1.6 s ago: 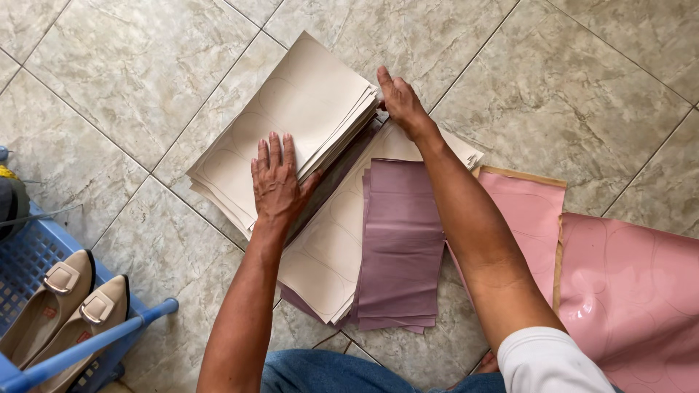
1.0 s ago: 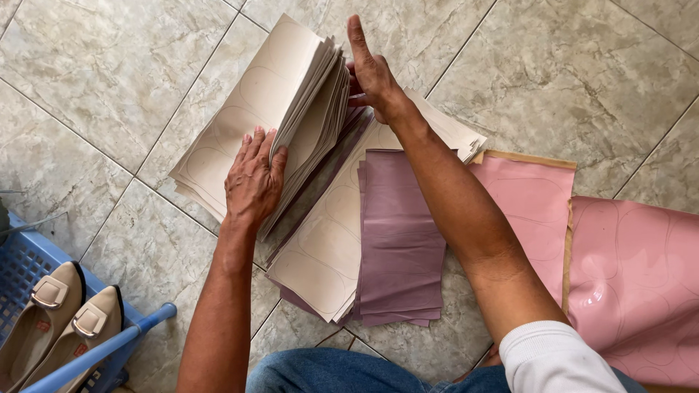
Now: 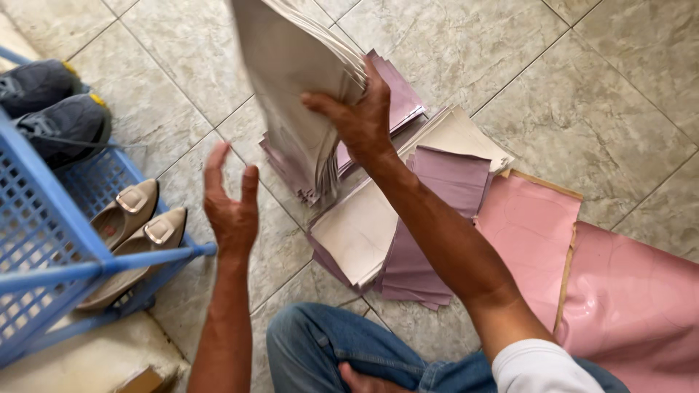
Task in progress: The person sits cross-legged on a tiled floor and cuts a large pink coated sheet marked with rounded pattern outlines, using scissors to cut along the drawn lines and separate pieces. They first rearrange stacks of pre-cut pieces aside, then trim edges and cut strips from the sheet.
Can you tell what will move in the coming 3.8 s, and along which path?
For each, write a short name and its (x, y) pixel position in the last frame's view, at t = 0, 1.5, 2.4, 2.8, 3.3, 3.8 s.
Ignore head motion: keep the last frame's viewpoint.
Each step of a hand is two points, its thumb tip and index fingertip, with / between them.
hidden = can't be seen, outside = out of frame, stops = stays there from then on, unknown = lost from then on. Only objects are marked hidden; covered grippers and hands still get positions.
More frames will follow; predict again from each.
thick stack of cream sheets: (300, 82) (298, 367) (313, 354) (314, 352) (320, 359) (306, 363)
thin bundle of mauve sheets: (437, 224) (439, 223) (362, 96) (345, 115) (337, 125) (337, 125)
left hand: (256, 167)/(224, 143) outside/(278, 376) outside/(297, 354) outside/(297, 355) outside/(289, 358) outside/(276, 354)
right hand: (305, 93)/(328, 58) (449, 215)/(453, 212) (373, 108)/(377, 101) (347, 148)/(354, 149) (390, 299)/(351, 324) outside/(362, 390)

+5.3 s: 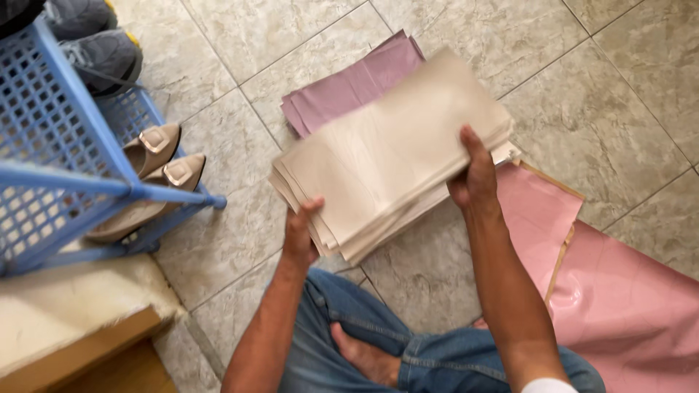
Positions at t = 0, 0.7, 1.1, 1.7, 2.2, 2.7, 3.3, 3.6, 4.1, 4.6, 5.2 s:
thick stack of cream sheets: (391, 153) (370, 98) (370, 99) (377, 98) (366, 98) (365, 92) stops
large pink sheet with pattern outlines: (631, 311) (631, 311) (631, 311) (631, 311) (631, 311) (631, 311) (631, 311) (631, 311) (631, 311) (674, 369) outside
left hand: (319, 201)/(314, 182) (318, 126)/(308, 118) (300, 100)/(264, 76) (323, 82)/(308, 74) (383, 39)/(366, 40) (373, 62)/(358, 30) (378, 228)/(399, 199) (396, 240)/(399, 201) (488, 330)/(510, 304) (498, 329)/(531, 303) outside
right hand: (466, 131)/(461, 115) (425, 88)/(424, 94) (413, 130)/(415, 139) (377, 145)/(376, 159) (429, 108)/(418, 116) (418, 133)/(413, 135) outside outside outside outside outside

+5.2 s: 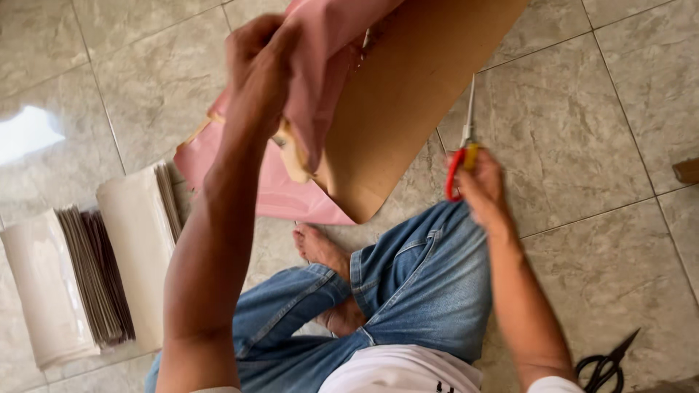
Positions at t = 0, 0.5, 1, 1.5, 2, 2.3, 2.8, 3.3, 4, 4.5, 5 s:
pink offcut with flower-punched edge: (208, 158) (208, 158) (243, 173) (257, 195) (283, 150) (289, 189) (246, 183) (285, 170) (102, 141) (110, 155) (117, 167)
large pink sheet with pattern outlines: (371, 71) (382, 67) (292, 125) (292, 125) (292, 125) (292, 125) (292, 125) (292, 125) (292, 125) (292, 125) (434, 19)
red and yellow scissors: (465, 151) (442, 118) (348, 109) (448, 65) outside outside (421, 185) (436, 118) (431, 178) (394, 167) (543, 193)
left hand: (296, 24)/(303, 30) (287, 225)/(276, 204) (345, 196)/(349, 185) (98, 144)/(28, 110) (328, 260)/(313, 248) (316, 268)/(321, 255) (163, 173)/(173, 154) (202, 178)/(229, 151) outside unknown
right hand: (454, 159)/(456, 156) (400, 128)/(412, 108) (325, 141)/(338, 119) (340, 147)/(392, 111) outside outside (425, 201)/(404, 197) (390, 151)/(408, 144) (412, 172)/(414, 176) (366, 171)/(380, 169) (503, 208)/(520, 204)

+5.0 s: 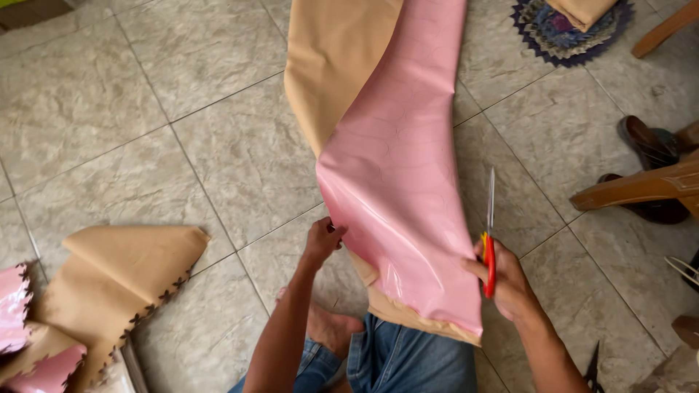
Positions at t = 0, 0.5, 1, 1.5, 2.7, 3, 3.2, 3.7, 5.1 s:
large pink sheet with pattern outlines: (393, 153) (429, 145) (265, 239) (270, 266) (337, 184) (285, 177) (279, 209) (234, 228) (280, 176)
red and yellow scissors: (488, 242) (429, 180) (356, 234) (417, 176) (558, 256) (592, 276) (568, 262) (324, 319) (450, 143)
left hand: (345, 221)/(333, 216) (283, 203)/(276, 166) outside outside/(75, 389) (268, 176)/(265, 186) (72, 47)/(39, 48) (105, 191)/(40, 170) (310, 240)/(313, 223) (176, 246)/(180, 246)
right hand: (461, 262)/(473, 255) (411, 192)/(416, 181) (344, 237)/(358, 226) (415, 185)/(416, 178) unknown

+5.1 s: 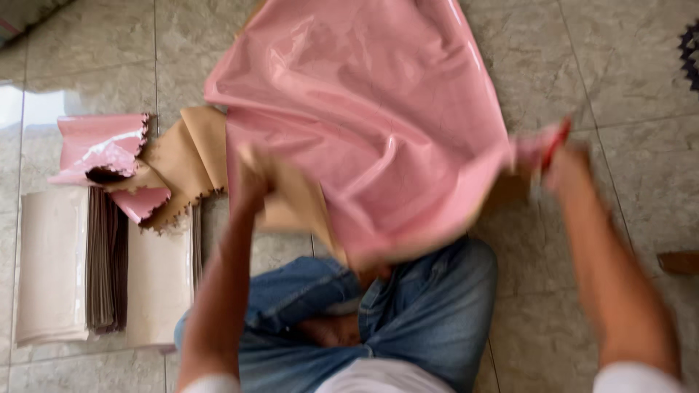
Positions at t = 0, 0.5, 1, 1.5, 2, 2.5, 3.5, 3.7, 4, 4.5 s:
large pink sheet with pattern outlines: (366, 126) (386, 108) (402, 140) (402, 140) (402, 140) (402, 140) (396, 192) (392, 201) (390, 205) (386, 208)
red and yellow scissors: (554, 147) (559, 182) (564, 213) (588, 309) (657, 363) (385, 239) (379, 311) (369, 307) stops
left hand: (265, 147)/(266, 150) (163, 163)/(156, 138) (318, 230)/(309, 223) (350, 258)/(331, 258) (324, 252)/(307, 244) (343, 261)/(334, 250) (344, 260)/(348, 268) (343, 265)/(349, 274) stops
right hand: (548, 116)/(556, 119) (681, 72)/(686, 75) (549, 208)/(550, 209) (568, 306)/(575, 306) (592, 294)/(601, 296) (365, 235)/(373, 236) (380, 305)/(371, 330) (368, 301)/(361, 324) (366, 302)/(361, 325) (364, 306)/(366, 331)

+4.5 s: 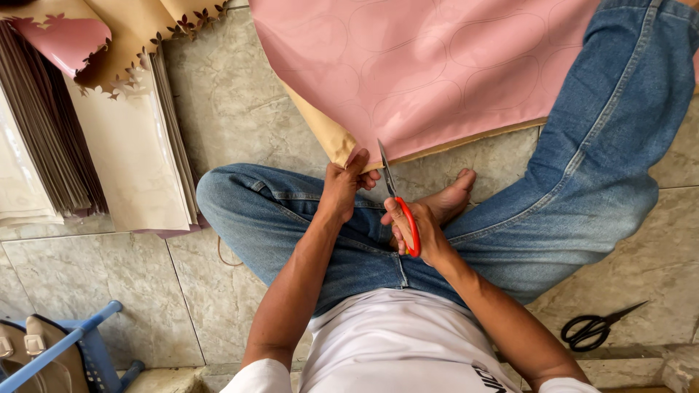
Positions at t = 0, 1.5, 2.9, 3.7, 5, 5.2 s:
large pink sheet with pattern outlines: (426, 66) (431, 60) (439, 44) (433, 26) outside outside
red and yellow scissors: (396, 203) (380, 147) (354, 74) (346, 31) (343, 21) (444, 96)
left hand: (364, 151)/(371, 162) (357, 158)/(367, 168) (337, 174)/(346, 186) (327, 185)/(337, 198) (307, 182)/(313, 180) (301, 158)/(314, 154)
right hand: (391, 199)/(388, 224) (370, 138)/(377, 174) (342, 66)/(361, 109) (334, 20)/(362, 65) (336, 16)/(351, 64) (433, 107)/(435, 124)

